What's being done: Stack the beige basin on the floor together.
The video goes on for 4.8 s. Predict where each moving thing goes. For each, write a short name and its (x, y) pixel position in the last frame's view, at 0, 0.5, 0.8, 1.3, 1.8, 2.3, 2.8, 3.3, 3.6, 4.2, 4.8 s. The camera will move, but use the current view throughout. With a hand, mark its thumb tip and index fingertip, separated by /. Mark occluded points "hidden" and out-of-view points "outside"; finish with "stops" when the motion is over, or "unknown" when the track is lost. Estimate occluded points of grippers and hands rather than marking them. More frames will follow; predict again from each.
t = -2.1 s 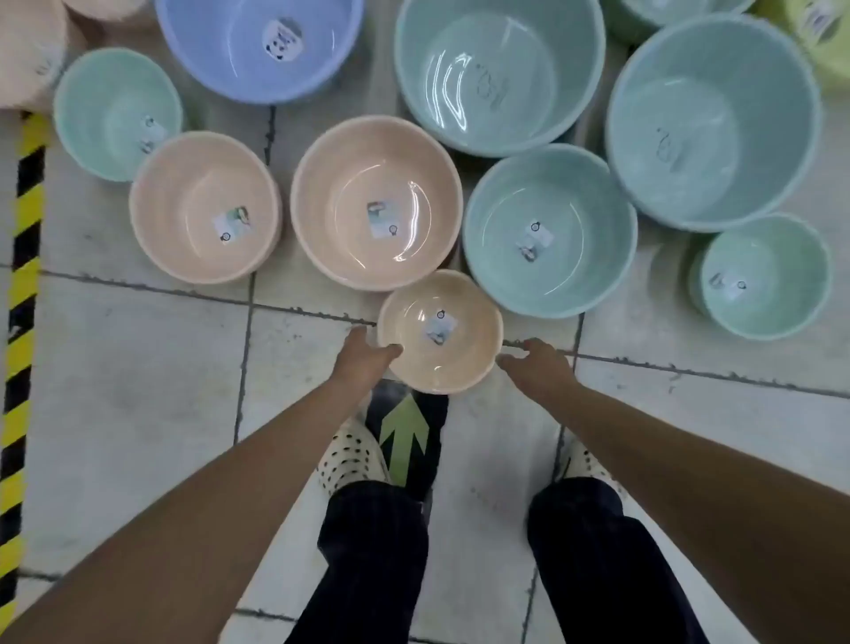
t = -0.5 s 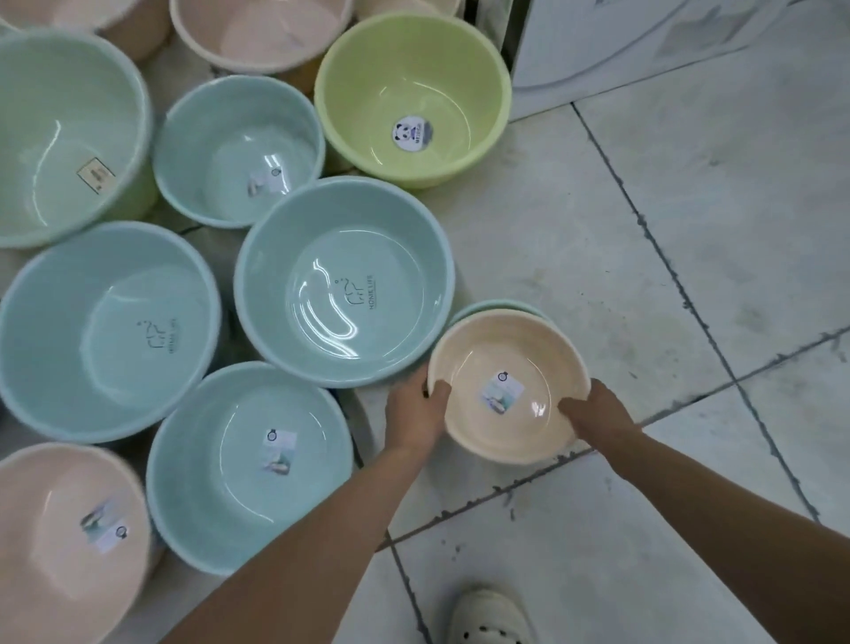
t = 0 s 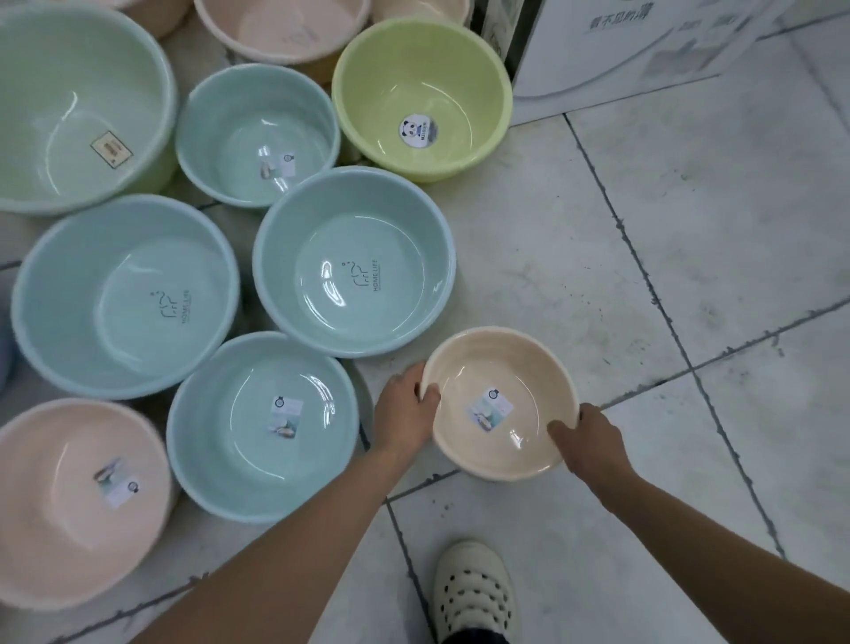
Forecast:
small beige basin: (499, 402) outside hidden hidden outside outside outside outside outside outside outside
left hand: (434, 384)/(438, 367) outside unknown
right hand: (555, 424)/(564, 425) (150, 599)/(151, 571) unknown

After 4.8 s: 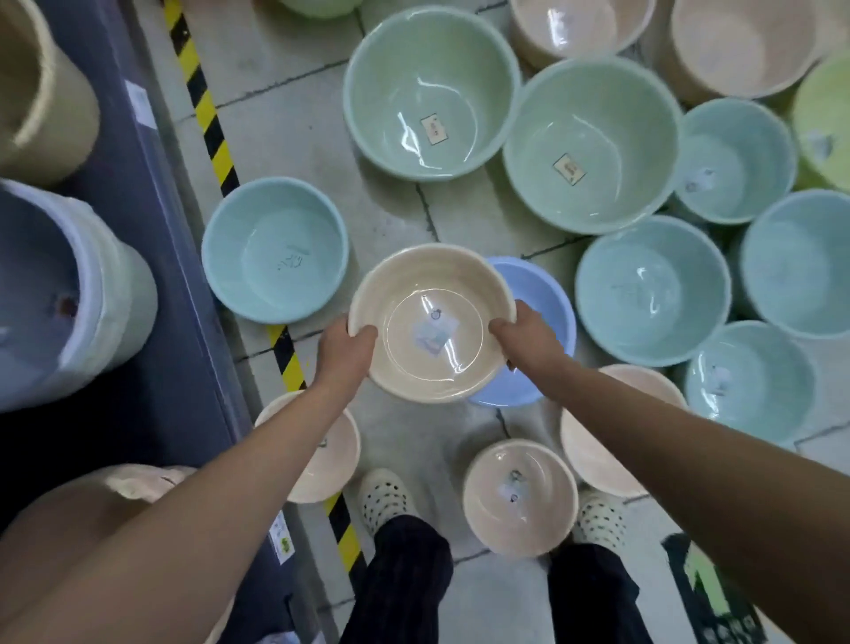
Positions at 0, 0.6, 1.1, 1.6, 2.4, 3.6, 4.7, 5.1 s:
small beige basin: (432, 323) outside hidden hidden hidden outside outside outside
left hand: (371, 331)/(376, 320) outside unknown

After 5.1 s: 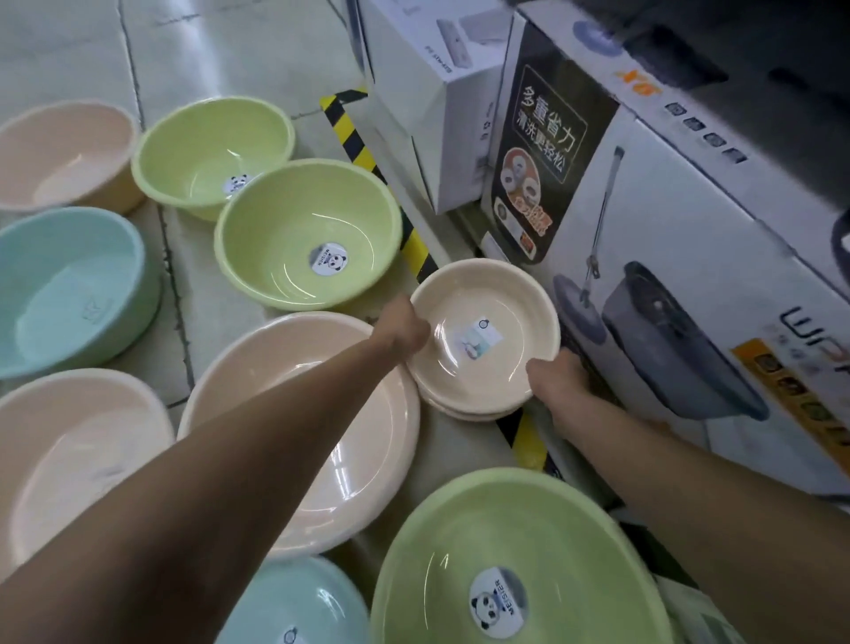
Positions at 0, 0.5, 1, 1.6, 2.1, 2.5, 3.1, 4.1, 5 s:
small beige basin: (481, 336) (481, 362) (480, 362) outside outside outside outside (435, 318) (503, 412)
left hand: (417, 323)/(415, 312) (421, 322)/(407, 338) (416, 345)/(418, 347) outside outside outside outside (378, 338)/(382, 335) (440, 375)/(425, 365)
right hand: (535, 366)/(541, 353) (536, 368)/(547, 374) (534, 381)/(535, 365) (32, 319)/(34, 313) outside outside outside (506, 356)/(514, 350) (544, 451)/(540, 444)

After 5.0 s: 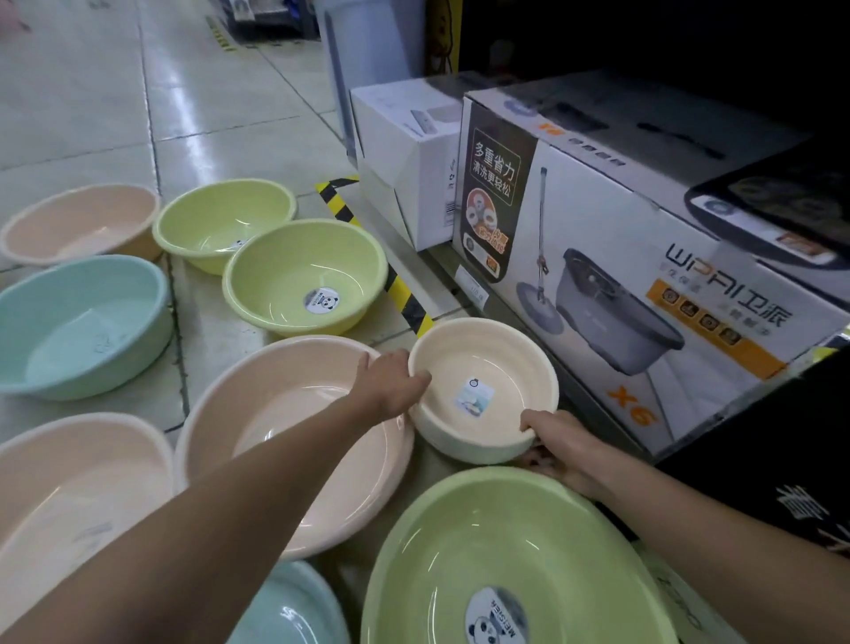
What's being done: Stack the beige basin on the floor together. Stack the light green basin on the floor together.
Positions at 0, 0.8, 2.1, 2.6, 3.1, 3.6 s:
left hand: (426, 368)/(413, 369) (356, 348)/(355, 349) unknown
right hand: (524, 430)/(521, 429) (406, 376)/(418, 345) unknown

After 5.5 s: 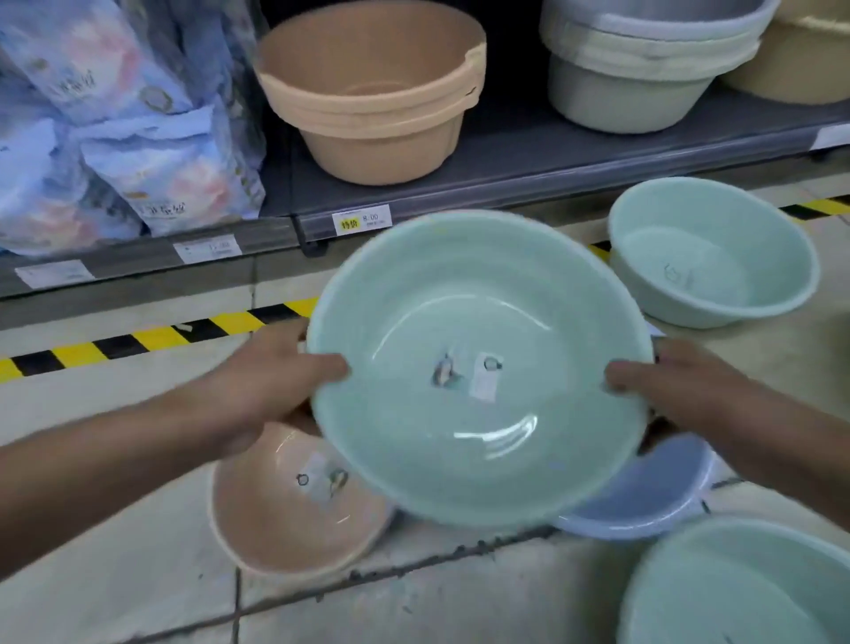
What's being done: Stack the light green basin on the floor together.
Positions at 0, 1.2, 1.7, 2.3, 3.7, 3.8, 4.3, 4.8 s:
medium light green basin: (479, 367) (440, 269) (432, 255) (286, 270) (132, 589) stops
wide beige basin: hidden hidden (429, 347) hidden hidden hidden (156, 531) hidden
medium beige basin: (299, 498) (299, 498) (299, 498) (299, 498) (305, 471) (313, 467) (358, 284) (443, 274)
left hand: (345, 367)/(356, 345) (365, 281)/(371, 278) (350, 269)/(360, 264) (193, 309)/(209, 297) (250, 438)/(238, 399) (251, 454)/(239, 423) (282, 294)/(293, 281) (373, 281)/(375, 276)
right hand: (597, 382)/(592, 384) (517, 293)/(509, 293) (514, 277)/(506, 271) (394, 277)/(381, 273) (376, 425)/(406, 395) (386, 455)/(411, 437) (430, 315)/(431, 299) (504, 291)/(510, 284)

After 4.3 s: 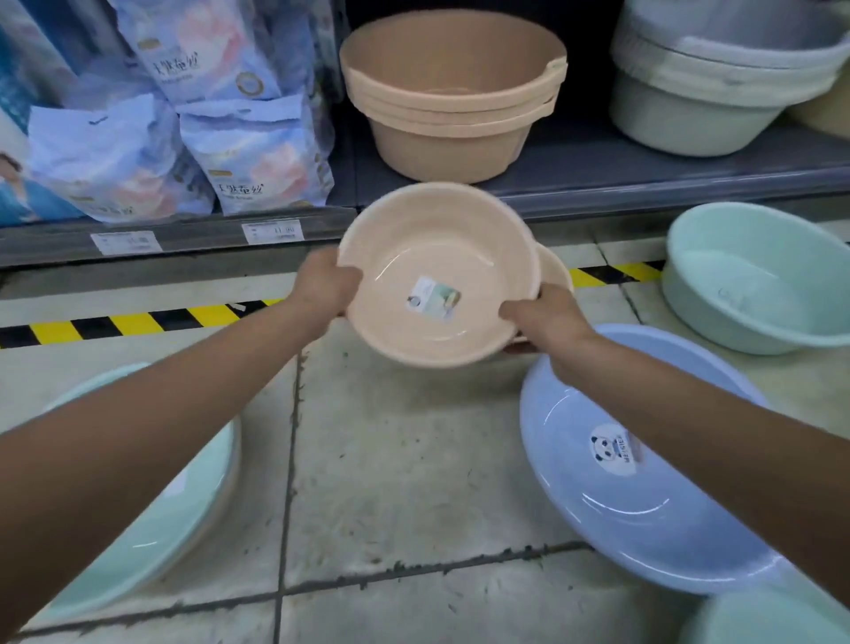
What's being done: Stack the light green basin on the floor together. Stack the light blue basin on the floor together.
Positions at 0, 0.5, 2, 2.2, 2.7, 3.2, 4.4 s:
medium beige basin: (438, 274) (507, 276) (71, 497) (84, 489) (120, 479) (136, 497) hidden
light blue basin with panda sticker: (644, 465) (644, 465) (644, 465) (644, 465) (644, 465) (644, 465) (740, 427)
left hand: (354, 279)/(365, 267) (433, 277)/(433, 272) outside outside (27, 519)/outside (208, 358)/(214, 340) (576, 376)/(573, 350)
right hand: (501, 312)/(502, 296) (564, 298)/(568, 293) (176, 455)/(194, 431) (187, 448)/(200, 406) (210, 451)/(231, 384) (389, 358)/(385, 337) outside

